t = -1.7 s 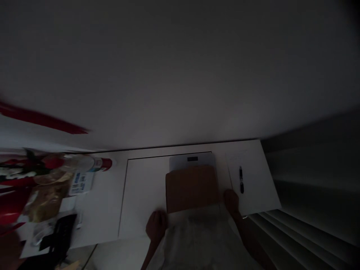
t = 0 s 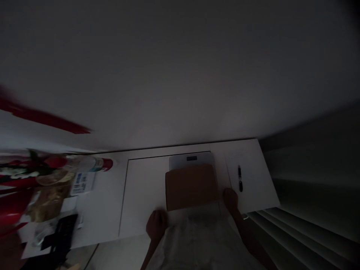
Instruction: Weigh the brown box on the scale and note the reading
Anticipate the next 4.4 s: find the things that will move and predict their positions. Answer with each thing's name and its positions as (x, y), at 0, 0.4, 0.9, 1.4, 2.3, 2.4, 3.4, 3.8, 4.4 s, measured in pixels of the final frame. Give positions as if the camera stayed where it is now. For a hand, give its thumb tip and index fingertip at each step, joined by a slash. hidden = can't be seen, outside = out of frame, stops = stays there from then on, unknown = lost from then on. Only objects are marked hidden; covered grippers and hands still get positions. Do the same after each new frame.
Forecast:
brown cardboard box: (191, 187) (191, 187) (191, 187) (191, 187) (191, 187) (191, 187) (112, 221) (124, 208) (124, 208)
left hand: (162, 212)/(162, 216) (161, 212)/(162, 216) (162, 212)/(163, 216) (162, 210)/(163, 214) (161, 205)/(164, 206) (153, 204)/(159, 196) unknown
right hand: (226, 191)/(224, 196) (225, 191)/(224, 196) (226, 190)/(224, 196) (225, 189)/(224, 195) (226, 186)/(223, 188) (226, 184)/(223, 176) (138, 223)/(138, 189) (180, 195)/(177, 187) (239, 178)/(233, 175)

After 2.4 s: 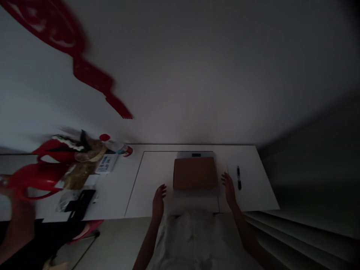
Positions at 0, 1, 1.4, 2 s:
brown cardboard box: (195, 173) (131, 185) (137, 184) (137, 184)
right hand: (225, 179)/(223, 175) (150, 191)/(152, 167) (184, 181)/(181, 175) (238, 179)/(233, 176)

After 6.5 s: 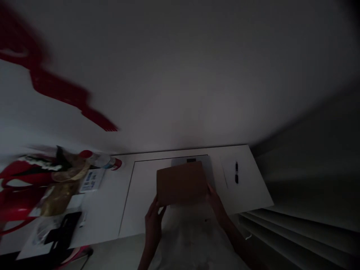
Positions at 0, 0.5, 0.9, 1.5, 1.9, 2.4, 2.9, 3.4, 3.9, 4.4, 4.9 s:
brown cardboard box: (182, 183) (193, 181) stops
left hand: (157, 202)/(160, 194) (172, 195)/(172, 189) (152, 207)/(153, 215) stops
right hand: (205, 194)/(205, 180) (220, 188)/(217, 180) (233, 191)/(232, 197) (231, 194)/(230, 200) stops

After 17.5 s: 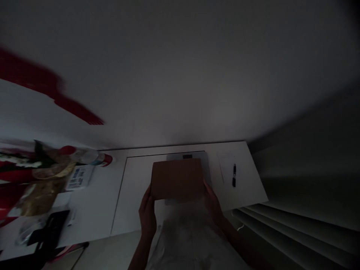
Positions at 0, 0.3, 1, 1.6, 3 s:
brown cardboard box: (177, 178) (190, 177) (192, 179) stops
left hand: (152, 195)/(150, 185) (166, 194)/(165, 185) (152, 201)/(156, 200) (155, 210)/(156, 212) (155, 209)/(155, 210)
right hand: (202, 196)/(204, 180) (213, 190)/(213, 177) (222, 187)/(220, 191) (220, 192)/(220, 196) (219, 192)/(220, 196)

